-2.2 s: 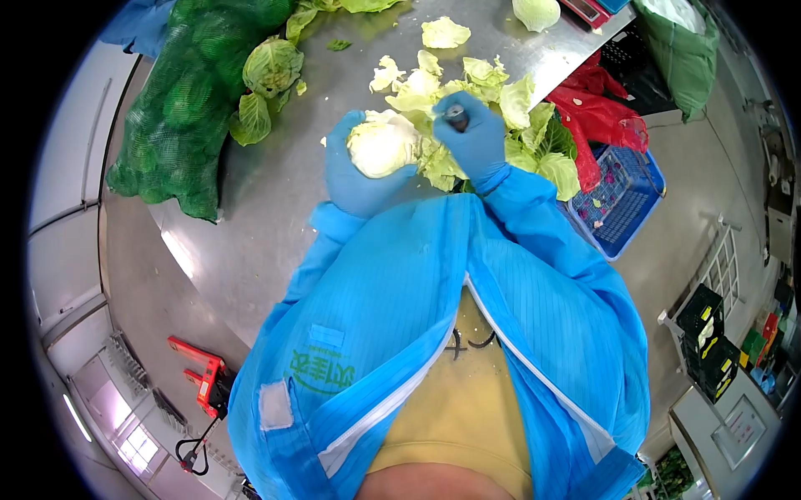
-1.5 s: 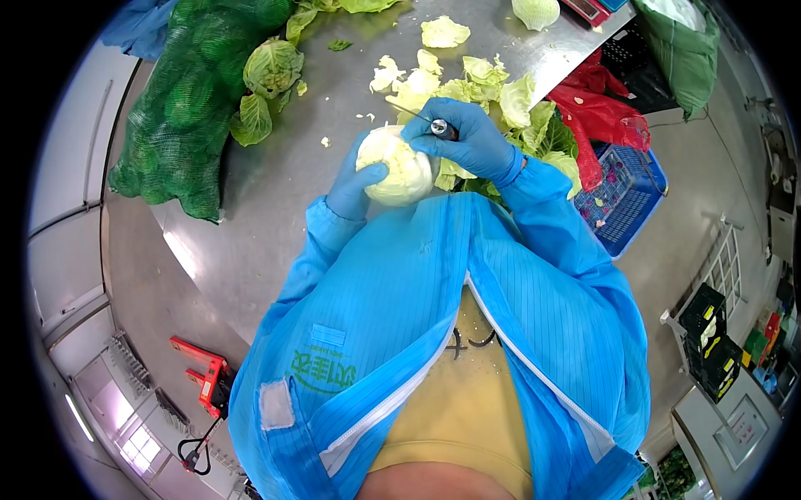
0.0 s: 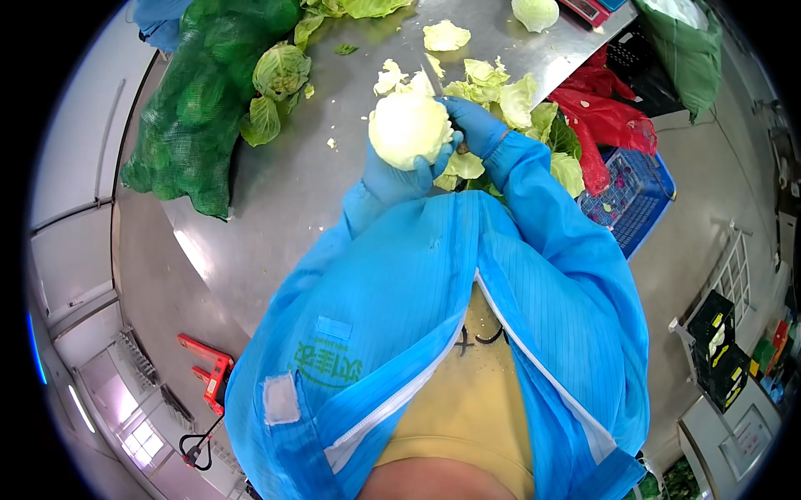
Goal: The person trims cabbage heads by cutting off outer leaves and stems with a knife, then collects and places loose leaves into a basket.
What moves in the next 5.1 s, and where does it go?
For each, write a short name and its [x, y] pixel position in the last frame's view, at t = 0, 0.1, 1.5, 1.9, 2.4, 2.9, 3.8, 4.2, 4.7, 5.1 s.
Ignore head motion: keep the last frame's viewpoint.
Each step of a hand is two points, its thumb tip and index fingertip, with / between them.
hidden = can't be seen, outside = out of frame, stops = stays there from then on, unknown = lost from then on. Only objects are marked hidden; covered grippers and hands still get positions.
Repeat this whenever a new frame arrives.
curved knife: [433, 82] [452, 74] [562, 163] [555, 143] [556, 149] [557, 155] [592, 224] [597, 241] [597, 162] [521, 123]
pale trimmed cabbage: [409, 129] [422, 123] [449, 8] outside stops
pile of loose cabbage leaves: [486, 97] [486, 97] [486, 97] [486, 97] [480, 119] [544, 140] [486, 152] [517, 154] [531, 151] [531, 151]
pale cabbage scrap: [446, 36] [446, 36] [446, 36] [443, 61] [375, 92] stops
left hand: [381, 113]/[439, 117] [392, 107]/[455, 114] [447, 1]/[444, 6] [448, 75]/[436, 54] [435, 181]/[404, 121] [500, 171]/[532, 152] [503, 184]/[502, 178] [508, 179]/[514, 169] [449, 112]/[417, 86] [292, 59]/[237, 84]
right hand: [430, 98]/[422, 106] [439, 96]/[431, 100] [543, 167]/[539, 167] [536, 151]/[537, 144] [483, 96]/[488, 76] [538, 160]/[552, 147] [576, 218]/[575, 212] [582, 240]/[579, 234] [576, 170]/[571, 162] [501, 144]/[500, 136]

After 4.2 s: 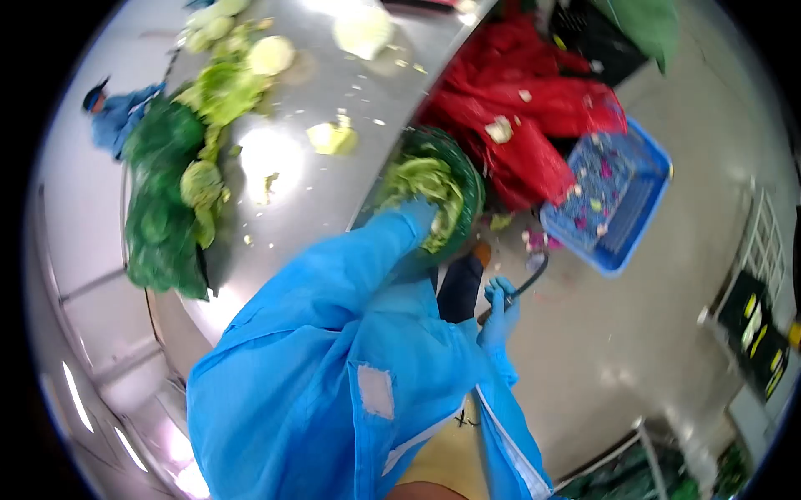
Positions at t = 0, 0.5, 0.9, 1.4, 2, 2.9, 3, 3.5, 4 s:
curved knife: [526, 284] [464, 201] [355, 189] [308, 182] [287, 182] [305, 214] [298, 212] [291, 228] [292, 227]
leafy green cabbage: [202, 184] [202, 184] [197, 180] [205, 183] [253, 219] [299, 215] [298, 216] [302, 221] [301, 224]
pile of loose cabbage leaves: [423, 194] [384, 211] stops
left hand: [423, 223]/[434, 207] [306, 195]/[273, 180] [197, 178]/[174, 205] [202, 186]/[184, 191] [201, 239]/[224, 202] [295, 239]/[265, 202] [291, 241]/[269, 202] [297, 245]/[271, 206] [296, 250]/[270, 211]
right hand: [499, 289]/[501, 278] [433, 222]/[436, 208] [341, 222]/[346, 208] [296, 212]/[307, 201] [280, 209]/[290, 197] [310, 230]/[323, 219] [308, 233]/[321, 222] [307, 247]/[318, 237] [309, 247]/[320, 236]

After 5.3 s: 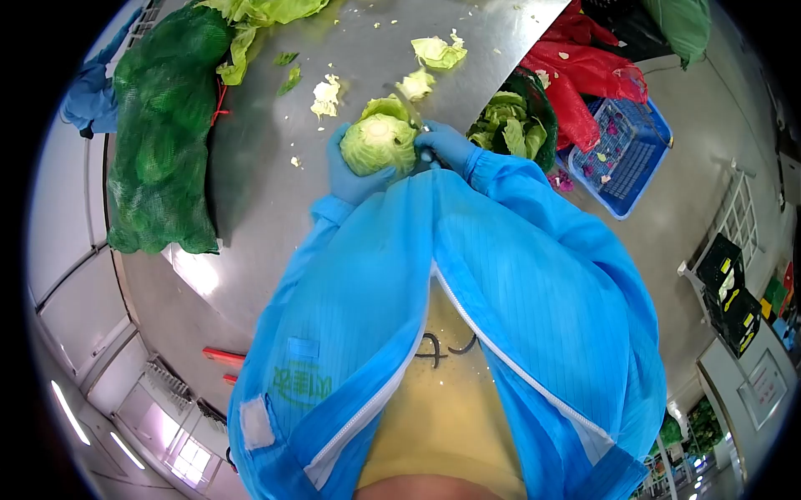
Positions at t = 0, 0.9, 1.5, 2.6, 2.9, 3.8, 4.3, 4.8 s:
curved knife: [412, 111] [493, 101] [483, 120] hidden hidden [415, 132] [442, 129] [478, 119]
leafy green cabbage: [378, 146] [396, 129] [402, 134] [415, 134] [389, 139] [405, 142] [411, 138] [382, 152]
green cabbage leaf: hidden hidden hidden [438, 112] [449, 114] [500, 121] stops
left hand: [392, 171]/[347, 128] [400, 153]/[363, 118] [397, 166]/[384, 100] [435, 159]/[371, 117] [401, 168]/[352, 120] [420, 172]/[377, 120] [432, 166]/[380, 122] [381, 179]/[342, 152]
right hand: [415, 142]/[409, 138] [472, 124]/[473, 113] [474, 123]/[474, 114] [463, 121]/[466, 118] [465, 119]/[480, 114] [430, 146]/[432, 115] [443, 121]/[447, 101] [461, 126]/[468, 118]

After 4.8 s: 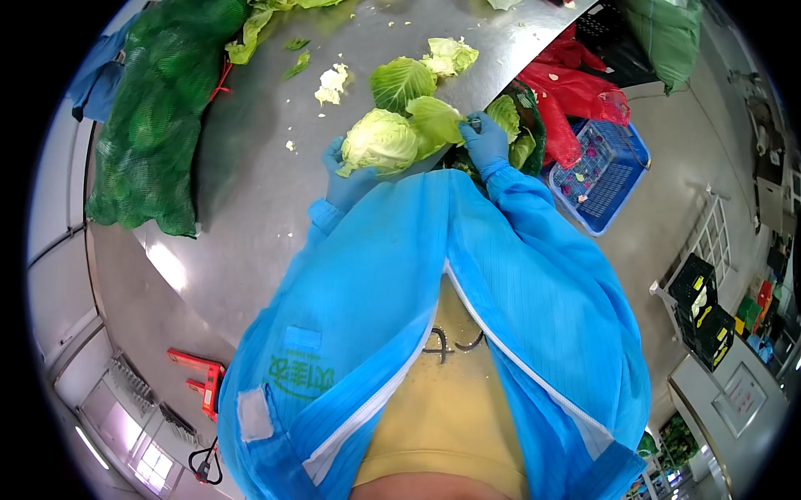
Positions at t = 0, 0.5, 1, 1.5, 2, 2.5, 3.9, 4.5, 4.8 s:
curved knife: [474, 122] [511, 141] [422, 119] [418, 117] [455, 115] [503, 119] [433, 112] [415, 123] [414, 121]
leafy green cabbage: [380, 142] [381, 143] [406, 128] [403, 127] [393, 137] [374, 136] [408, 132] stops
green cabbage leaf: [434, 122] [469, 126] hidden hidden hidden hidden hidden hidden hidden
green cabbage leaf: hidden hidden hidden hidden [430, 114] [464, 125] [500, 131] hidden hidden
left hand: [377, 168]/[340, 139] [379, 147]/[369, 134] [421, 157]/[381, 106] [425, 156]/[377, 109] [397, 166]/[359, 116] [378, 143]/[357, 138] [423, 159]/[377, 113] [417, 160]/[374, 109] [416, 158]/[374, 109]
right hand: [458, 127]/[464, 122] [499, 140]/[508, 136] [437, 134]/[439, 108] [432, 130]/[435, 109] [442, 113]/[447, 104] [489, 120]/[502, 112] [441, 115]/[441, 106] [431, 140]/[436, 111] [427, 136]/[431, 110]

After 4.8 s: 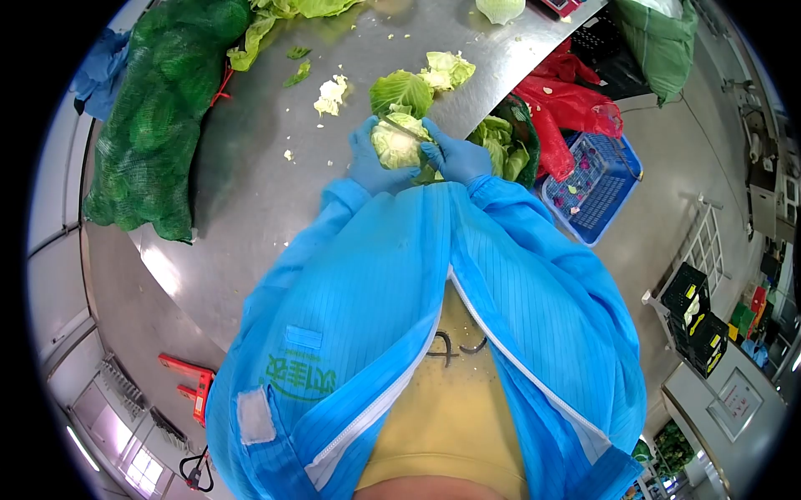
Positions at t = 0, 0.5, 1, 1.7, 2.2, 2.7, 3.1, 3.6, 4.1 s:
curved knife: [411, 134] [442, 134] [383, 141] [514, 130] [418, 126] [412, 158] [400, 143] [397, 135] [402, 127]
leafy green cabbage: [400, 141] [400, 149] [386, 145] [369, 146] [394, 140] [387, 143] [384, 146] [383, 144] [386, 140]
light green cabbage leaf: hidden [421, 120] [451, 135] [485, 153] stops
left hand: [412, 170]/[372, 121] [410, 178]/[374, 122] [404, 161]/[371, 126] [366, 147]/[348, 132] [403, 167]/[359, 118] [404, 166]/[361, 127] [400, 170]/[357, 130] [404, 168]/[355, 128] [409, 166]/[353, 124]
right hand: [423, 148]/[427, 123] [429, 129]/[437, 124] [405, 142]/[404, 125] [500, 131]/[519, 125] [424, 137]/[421, 111] [422, 164]/[417, 156] [415, 154]/[414, 123] [410, 149]/[410, 122] [411, 139]/[414, 121]

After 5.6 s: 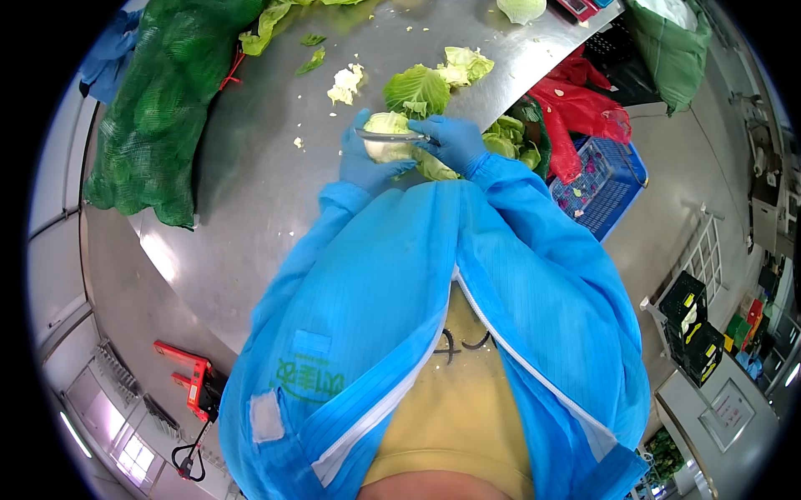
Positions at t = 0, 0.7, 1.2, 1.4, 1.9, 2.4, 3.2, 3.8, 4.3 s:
curved knife: [398, 137] [439, 111] [391, 129] [415, 136] [393, 137] [384, 139] [388, 130] [401, 127] [410, 129]
leafy green cabbage: [388, 137] [387, 140] [352, 158] [348, 159] [380, 151] [377, 146] [380, 140] [384, 137] [389, 139]
light green cabbage leaf: hidden [420, 121] [422, 119] [424, 117] [455, 122] stops
left hand: [412, 164]/[371, 115] [403, 167]/[365, 117] [359, 172]/[325, 109] [349, 167]/[338, 124] [349, 139]/[386, 141] [397, 175]/[350, 128] [400, 167]/[347, 124] [404, 164]/[351, 119] [407, 168]/[354, 120]
right hand: [414, 142]/[412, 127] [429, 118]/[433, 97] [392, 155]/[389, 142] [404, 157]/[401, 136] [411, 155]/[408, 128] [406, 154]/[402, 121] [402, 141]/[399, 117] [409, 138]/[408, 117] [410, 138]/[409, 118]

